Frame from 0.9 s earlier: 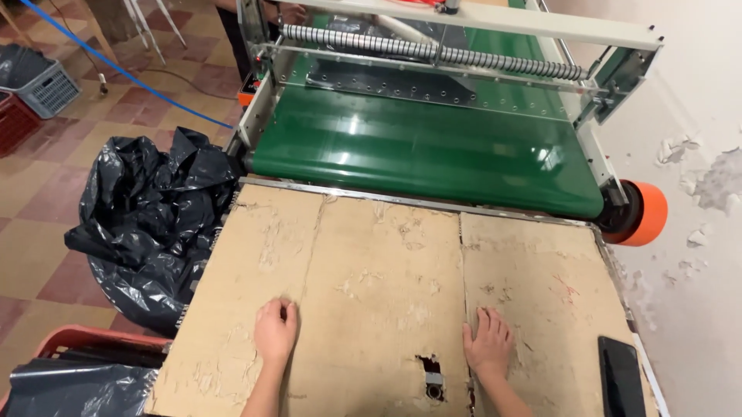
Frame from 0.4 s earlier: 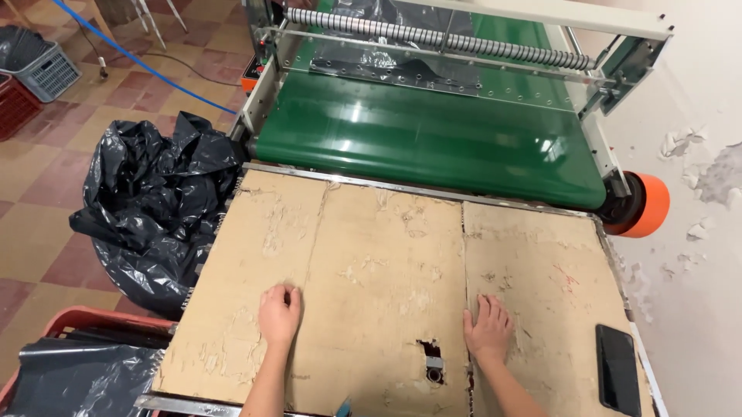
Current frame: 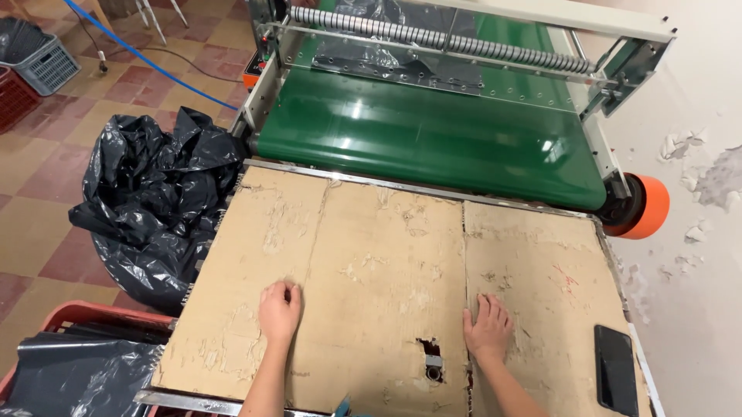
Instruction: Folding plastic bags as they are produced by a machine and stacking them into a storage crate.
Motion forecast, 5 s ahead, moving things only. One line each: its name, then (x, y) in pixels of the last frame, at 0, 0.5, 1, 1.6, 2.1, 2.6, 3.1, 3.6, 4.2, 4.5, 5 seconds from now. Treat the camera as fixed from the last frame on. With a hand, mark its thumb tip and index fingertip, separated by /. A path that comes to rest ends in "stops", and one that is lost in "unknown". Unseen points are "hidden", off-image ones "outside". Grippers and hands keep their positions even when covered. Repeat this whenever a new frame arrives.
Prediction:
dark gray plastic bag: (398, 44) (398, 44) (387, 110) (418, 225) hidden (391, 290) (384, 278) (385, 283) (392, 258) (404, 244) (422, 235)
left hand: (293, 287)/(293, 293) (346, 230)/(344, 236) (341, 174)/(355, 177) (330, 251)/(323, 255) outside (286, 231)/(267, 185) (224, 318)/(222, 320) (215, 399)/(199, 389) (377, 279)/(372, 252) (379, 275)/(372, 248) (312, 205)/(330, 218)
right hand: (466, 309)/(480, 296) (465, 313)/(479, 300) (464, 318)/(479, 303) (480, 310)/(510, 293) outside (518, 288)/(515, 288) (499, 367)/(505, 369) outside (460, 247)/(471, 236) (473, 224)/(492, 219) (501, 233)/(527, 222)

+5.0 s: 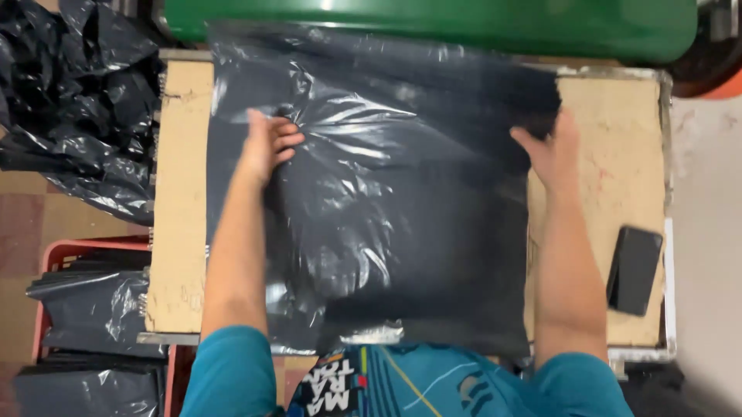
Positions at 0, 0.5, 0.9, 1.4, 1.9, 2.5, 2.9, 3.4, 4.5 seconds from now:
dark gray plastic bag: (373, 191) (372, 252) (377, 252) (368, 241) (368, 240) (371, 237) (371, 242) (369, 242) (438, 253)
left hand: (251, 117)/(287, 123) (233, 152)/(221, 146) (253, 158)/(254, 139) (204, 191)/(199, 187) (243, 297)/(242, 284) (261, 265)/(223, 245) (338, 229)/(320, 189) (279, 301)/(284, 294) (360, 253)/(353, 257)
right hand: (510, 128)/(551, 106) (526, 191)/(512, 189) (501, 163)/(486, 145) (536, 202)/(536, 195) (494, 286)/(491, 289) (443, 261)/(476, 231) (400, 217)/(416, 183) (335, 313)/(333, 278) (449, 310)/(447, 313)

